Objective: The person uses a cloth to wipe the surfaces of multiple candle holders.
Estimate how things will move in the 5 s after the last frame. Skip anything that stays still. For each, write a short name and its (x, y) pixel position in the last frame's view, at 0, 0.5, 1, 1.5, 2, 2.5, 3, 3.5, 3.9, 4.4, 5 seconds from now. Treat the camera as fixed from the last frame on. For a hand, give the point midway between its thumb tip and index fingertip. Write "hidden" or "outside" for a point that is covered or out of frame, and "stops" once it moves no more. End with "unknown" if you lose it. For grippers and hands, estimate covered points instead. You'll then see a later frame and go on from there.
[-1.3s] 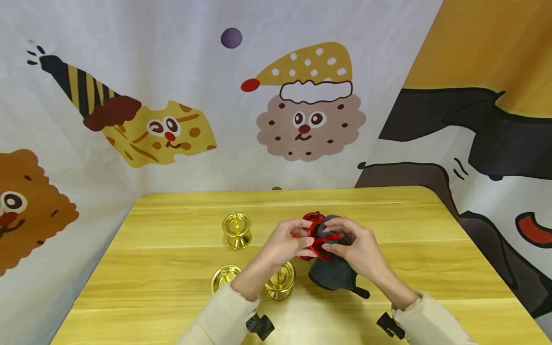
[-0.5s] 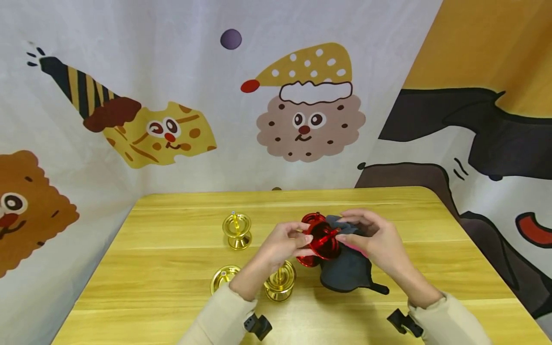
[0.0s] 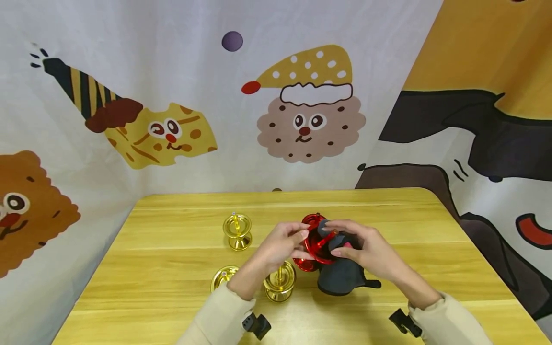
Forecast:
red candle holder: (316, 248) (316, 249) (319, 249) (321, 246) (318, 244) (329, 259) (326, 244) (323, 244) (328, 259) (326, 246) (327, 256)
dark gray cloth: (341, 266) (337, 265) (339, 267) (349, 262) (341, 262) (350, 269) (345, 272) (342, 275) (351, 278) (345, 273) (352, 274)
left hand: (314, 231) (318, 232) (319, 234) (318, 233) (317, 234) (327, 247) (324, 239) (317, 238) (323, 248) (320, 243) (323, 247)
right hand: (329, 239) (326, 239) (328, 239) (344, 226) (339, 244) (344, 247) (344, 247) (339, 249) (340, 250) stops

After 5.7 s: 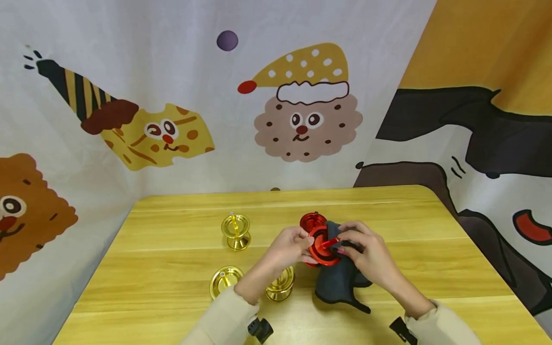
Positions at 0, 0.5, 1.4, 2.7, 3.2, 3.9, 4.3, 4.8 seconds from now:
red candle holder: (322, 247) (321, 254) (319, 238) stops
left hand: (317, 242) (318, 241) (314, 224) (325, 240) (322, 241) (326, 243) stops
right hand: (340, 247) (339, 248) (343, 243) (342, 233) (335, 237) stops

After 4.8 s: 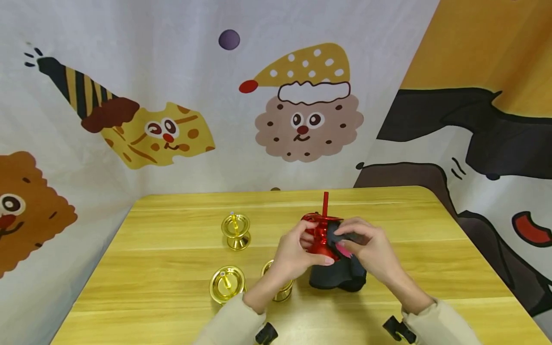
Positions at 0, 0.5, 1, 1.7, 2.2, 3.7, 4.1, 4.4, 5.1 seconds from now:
red candle holder: (323, 237) (327, 232) (327, 233) (324, 235) (324, 239) (321, 243) (323, 244) (318, 241) (291, 212)
left hand: (328, 244) (322, 240) (324, 239) (325, 241) (327, 243) (318, 245) (322, 241) (311, 221) (280, 202)
right hand: (338, 240) (344, 239) (347, 238) (342, 240) (340, 240) (340, 247) (343, 247) (338, 246) (357, 239)

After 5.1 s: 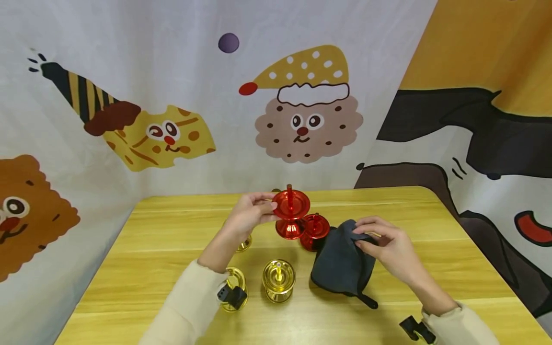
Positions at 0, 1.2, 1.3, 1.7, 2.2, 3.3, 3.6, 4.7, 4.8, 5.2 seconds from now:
red candle holder: (291, 213) (278, 222) (276, 223) (277, 228) stops
gold candle holder: (243, 241) (243, 241) (243, 241) (243, 241) (243, 241) (243, 241) (243, 241) (226, 220) (227, 214) (256, 211)
left hand: (280, 203) (269, 217) (268, 218) (269, 222) (268, 225) (223, 198) (220, 215) (218, 215) (219, 209) (250, 210)

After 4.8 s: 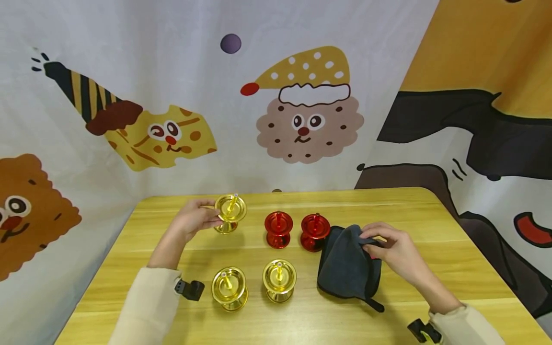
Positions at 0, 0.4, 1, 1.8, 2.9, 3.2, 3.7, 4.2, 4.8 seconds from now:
dark gray cloth: (348, 264) (350, 261) (351, 254) (345, 267) (337, 271) (337, 272) (337, 268) (344, 260) (340, 273)
gold candle holder: (229, 213) (259, 210) (320, 239) (317, 243) (317, 243) (317, 244) (317, 243) (318, 243) (316, 250)
left hand: (220, 209) (251, 209) (313, 236) (314, 238) (317, 244) (318, 245) (319, 239) (312, 237) (319, 240)
right hand: (363, 243) (367, 237) (359, 227) (332, 241) (324, 243) (324, 245) (329, 240) (349, 231) (328, 247)

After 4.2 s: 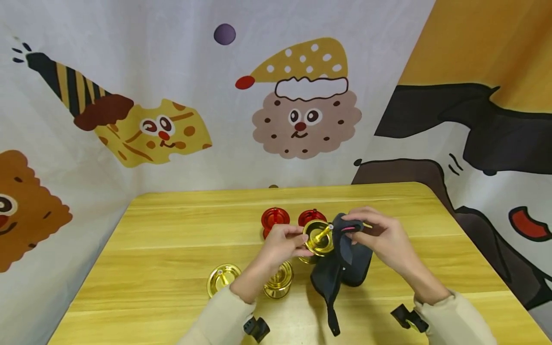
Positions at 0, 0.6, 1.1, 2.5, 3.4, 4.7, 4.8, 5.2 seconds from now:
dark gray cloth: (342, 258) (338, 271) (338, 271) (341, 270) (339, 265) (339, 265) (332, 264) (336, 261)
gold candle holder: (316, 241) (313, 248) (315, 245) (322, 253) (319, 244) (319, 238) (317, 234) (313, 240)
left hand: (310, 235) (316, 237) (318, 239) (319, 245) (313, 237) (313, 239) (312, 238) (305, 230)
right hand: (347, 228) (326, 245) (331, 240) (333, 249) (334, 245) (334, 242) (333, 242) (335, 238)

